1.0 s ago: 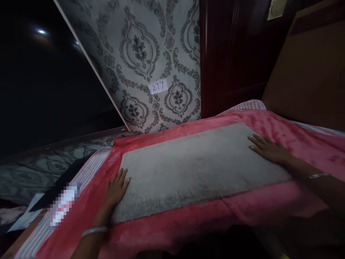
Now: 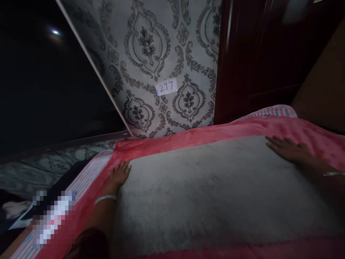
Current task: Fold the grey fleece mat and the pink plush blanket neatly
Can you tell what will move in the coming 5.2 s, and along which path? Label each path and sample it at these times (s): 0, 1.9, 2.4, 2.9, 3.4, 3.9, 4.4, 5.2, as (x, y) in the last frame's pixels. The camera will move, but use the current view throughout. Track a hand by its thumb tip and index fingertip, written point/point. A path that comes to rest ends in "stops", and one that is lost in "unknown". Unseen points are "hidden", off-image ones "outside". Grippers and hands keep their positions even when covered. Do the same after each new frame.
grey fleece mat: (208, 189) (208, 189) (208, 189) (208, 189) (208, 189) (201, 187) (206, 180) (210, 192)
left hand: (138, 163)/(134, 157) (141, 198)/(136, 185) (144, 166)/(143, 160) (138, 160)/(136, 157) (147, 157)/(146, 158) (128, 159)/(128, 162) (157, 153)/(155, 147) (152, 168)/(149, 158)

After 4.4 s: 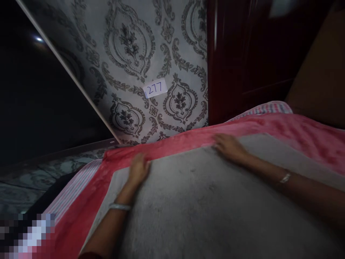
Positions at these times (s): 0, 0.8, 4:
grey fleece mat: (202, 196) (206, 211) (200, 212)
left hand: (148, 162)/(147, 156) (143, 181)/(139, 169) (98, 220)/(100, 208)
right hand: (215, 145)/(211, 139) (263, 151)/(263, 141) (195, 205)/(191, 197)

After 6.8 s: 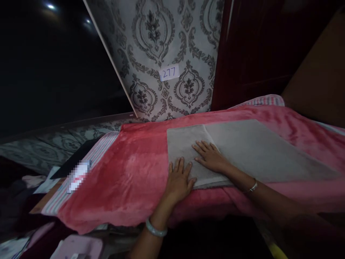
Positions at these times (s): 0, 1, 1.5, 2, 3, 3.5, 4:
grey fleece mat: (226, 153) (220, 154) (220, 146) (192, 170) (192, 165) (191, 171) (197, 157)
left hand: (193, 178)/(191, 162) (175, 141)/(175, 140) (176, 130)/(176, 128) (144, 151)/(143, 148) (177, 137)/(178, 133) (176, 136)/(177, 135) (179, 126)/(178, 124)
right hand: (195, 159)/(191, 147) (195, 182)/(181, 167) (203, 165)/(190, 157) (154, 217)/(144, 194) (185, 185)/(177, 175) (232, 133)/(234, 133) unknown

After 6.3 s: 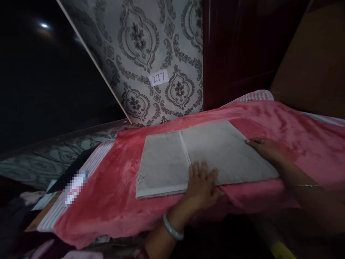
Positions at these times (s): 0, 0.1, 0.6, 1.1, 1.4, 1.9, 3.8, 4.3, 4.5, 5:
grey fleece mat: (197, 157) (197, 157) (179, 162) (163, 167) (169, 162) (171, 162) (158, 184) (156, 185) (158, 168) (173, 168)
left hand: (226, 192)/(217, 170) (227, 199)/(231, 183) (184, 170)/(184, 160) (150, 158)/(154, 158) (156, 156)/(154, 154) unknown
right hand: (246, 141)/(245, 145) (246, 142)/(245, 145) (208, 123)/(203, 121) (157, 158)/(153, 159) (187, 144)/(184, 142) (189, 151)/(189, 147) (196, 148)/(196, 151) (178, 147)/(179, 146) (189, 139)/(188, 139) (194, 146)/(194, 137)

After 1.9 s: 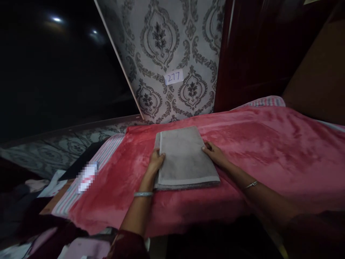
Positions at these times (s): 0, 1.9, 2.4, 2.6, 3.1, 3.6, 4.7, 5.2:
grey fleece mat: (183, 157) (173, 176) (171, 177) (177, 159) (187, 162) stops
right hand: (201, 148)/(200, 145) (209, 146)/(207, 149) (191, 143)/(191, 142) (205, 135)/(203, 136) (207, 143)/(206, 135) (190, 149)/(190, 140) (193, 145)/(193, 137) (192, 158)/(191, 146)

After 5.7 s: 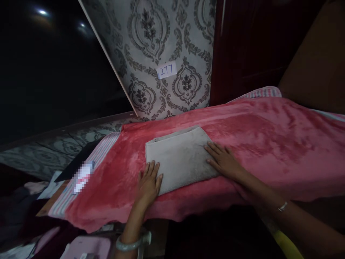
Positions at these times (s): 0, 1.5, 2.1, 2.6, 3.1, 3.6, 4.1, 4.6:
grey fleece mat: (181, 158) (179, 159) (175, 146) (180, 158) stops
right hand: (207, 159)/(204, 148) (195, 131)/(195, 131) (217, 144)/(212, 143) (186, 141)/(185, 129) (182, 148)/(182, 139) (180, 138)/(179, 130) (180, 137)/(181, 131) (181, 136)/(182, 131)

